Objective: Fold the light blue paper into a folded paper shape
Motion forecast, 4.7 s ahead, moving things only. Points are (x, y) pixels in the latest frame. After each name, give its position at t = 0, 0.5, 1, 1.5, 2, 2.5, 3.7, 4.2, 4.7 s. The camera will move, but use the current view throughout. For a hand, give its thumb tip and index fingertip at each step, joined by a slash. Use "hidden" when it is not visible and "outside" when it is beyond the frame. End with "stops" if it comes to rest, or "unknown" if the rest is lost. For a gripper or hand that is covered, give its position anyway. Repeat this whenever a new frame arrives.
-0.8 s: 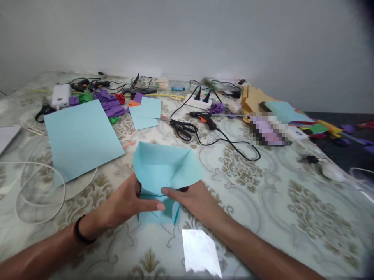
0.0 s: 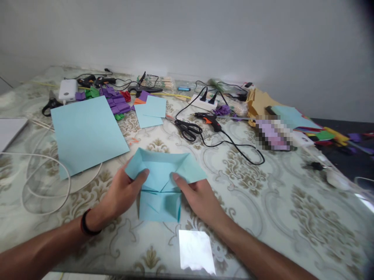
folded light blue paper: (161, 184) (164, 194) (171, 191) (174, 192) (163, 205) (168, 199) (166, 191) (168, 188) (170, 188)
left hand: (148, 169)/(145, 175) (145, 167)/(149, 160) (154, 189)/(157, 175) (146, 185)/(152, 176) (144, 178)/(155, 178) (143, 188)/(160, 183) (149, 187)/(166, 177) (159, 193)/(173, 178) (163, 194)/(175, 175)
right hand: (172, 173)/(173, 181) (180, 167)/(176, 159) (185, 170)/(179, 161) (190, 174)/(184, 166) (203, 197)/(181, 184) (181, 183)/(181, 178) (178, 211)/(168, 182) (181, 209)/(172, 184) (185, 214)/(174, 197)

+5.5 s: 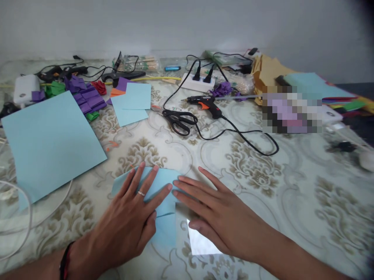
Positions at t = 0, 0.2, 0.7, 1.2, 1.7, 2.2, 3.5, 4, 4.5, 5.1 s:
folded light blue paper: (161, 199) (161, 200) (158, 199) (157, 199) (157, 199) (160, 206) (161, 204) (161, 207) (155, 208) (160, 207)
left hand: (149, 209)/(172, 185) (148, 210)/(174, 187) (152, 211)/(174, 190) (155, 213)/(176, 192) (155, 212)/(175, 191) (136, 222)/(167, 208) (147, 223)/(164, 200) (144, 212)/(153, 183) (142, 229)/(165, 211) (151, 231)/(176, 214)
right hand: (185, 221)/(170, 196) (179, 212)/(170, 188) (172, 190)/(170, 173) (176, 197)/(174, 173) (204, 217)/(195, 192) (183, 212)/(171, 195) (164, 171)/(143, 164) (169, 178)/(169, 167) (170, 200)/(165, 181) (173, 199)/(166, 186)

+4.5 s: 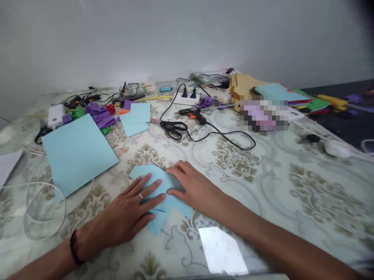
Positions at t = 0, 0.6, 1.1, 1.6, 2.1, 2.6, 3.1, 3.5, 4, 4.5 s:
folded light blue paper: (159, 195) (162, 194) (160, 195) (159, 195) (159, 197) (159, 196) (162, 191) (168, 187) (164, 193) (163, 195)
left hand: (150, 213)/(166, 196) (157, 214)/(175, 198) (154, 215)/(160, 201) (153, 212)/(159, 199) (150, 219)/(161, 204) (152, 221)/(159, 208) (150, 218)/(158, 208) (147, 215)/(159, 207) (149, 214)/(160, 207) (150, 217)/(161, 207)
right hand: (170, 190)/(166, 175) (173, 189)/(167, 178) (167, 209)/(167, 209) (166, 214)/(162, 204) (170, 207)/(156, 183) (170, 191)/(161, 181) (180, 173)/(171, 174) (184, 165)/(194, 177) (175, 181)/(165, 177) (172, 185)/(164, 182)

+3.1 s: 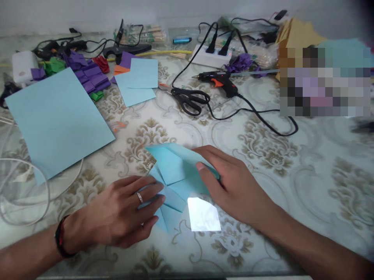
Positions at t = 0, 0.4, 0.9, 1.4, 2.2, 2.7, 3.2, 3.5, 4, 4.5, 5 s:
folded light blue paper: (171, 183) (178, 178) (173, 185) (171, 186) (167, 184) (169, 185) (167, 184) (166, 184) (169, 186) (169, 189) (169, 186)
right hand: (199, 162)/(184, 161) (203, 150)/(216, 167) (192, 173)/(177, 166) (186, 176)/(174, 171) (175, 194)/(166, 185) (178, 197)/(175, 189) (175, 187)/(170, 169) (173, 174)/(170, 154) (172, 165)/(161, 148) (172, 165)/(149, 152) (175, 158)/(159, 144)

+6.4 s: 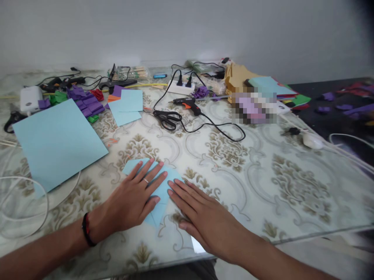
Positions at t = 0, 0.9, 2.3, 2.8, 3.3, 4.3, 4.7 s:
folded light blue paper: (158, 189) (159, 188) (158, 188) (158, 187) (157, 188) (151, 186) (150, 197)
left hand: (158, 197)/(169, 175) (158, 196)/(174, 177) (162, 201)/(175, 183) (162, 202)/(174, 184) (162, 202)/(174, 183) (140, 195)/(163, 178) (157, 206)/(168, 183)
right hand: (178, 218)/(168, 192) (194, 187)/(173, 170) (171, 161)/(156, 163) (164, 160)/(146, 162) (148, 165)/(132, 165) (176, 200)/(166, 187) (176, 258)/(158, 208)

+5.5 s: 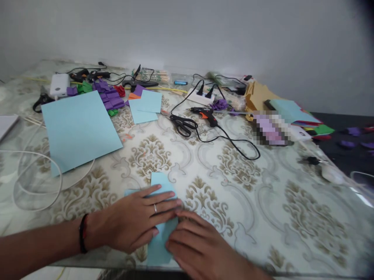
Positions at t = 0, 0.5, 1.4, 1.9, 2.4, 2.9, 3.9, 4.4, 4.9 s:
folded light blue paper: (157, 216) (157, 175) (158, 173) stops
left hand: (157, 231)/(180, 214) (154, 185)/(173, 176) (161, 185)/(166, 181) (165, 182)/(167, 178) (162, 193)/(175, 182) (160, 190)/(177, 182) (161, 190)/(178, 181) (160, 189)/(176, 177) (162, 194)/(177, 178)
right hand: (171, 248)/(164, 249) (171, 191)/(176, 196) (173, 189)/(177, 191) (180, 192)/(173, 193) (184, 189)/(179, 194) (184, 194)/(178, 196) (177, 203)/(165, 198) (172, 208)/(160, 198) (191, 201)/(180, 197)

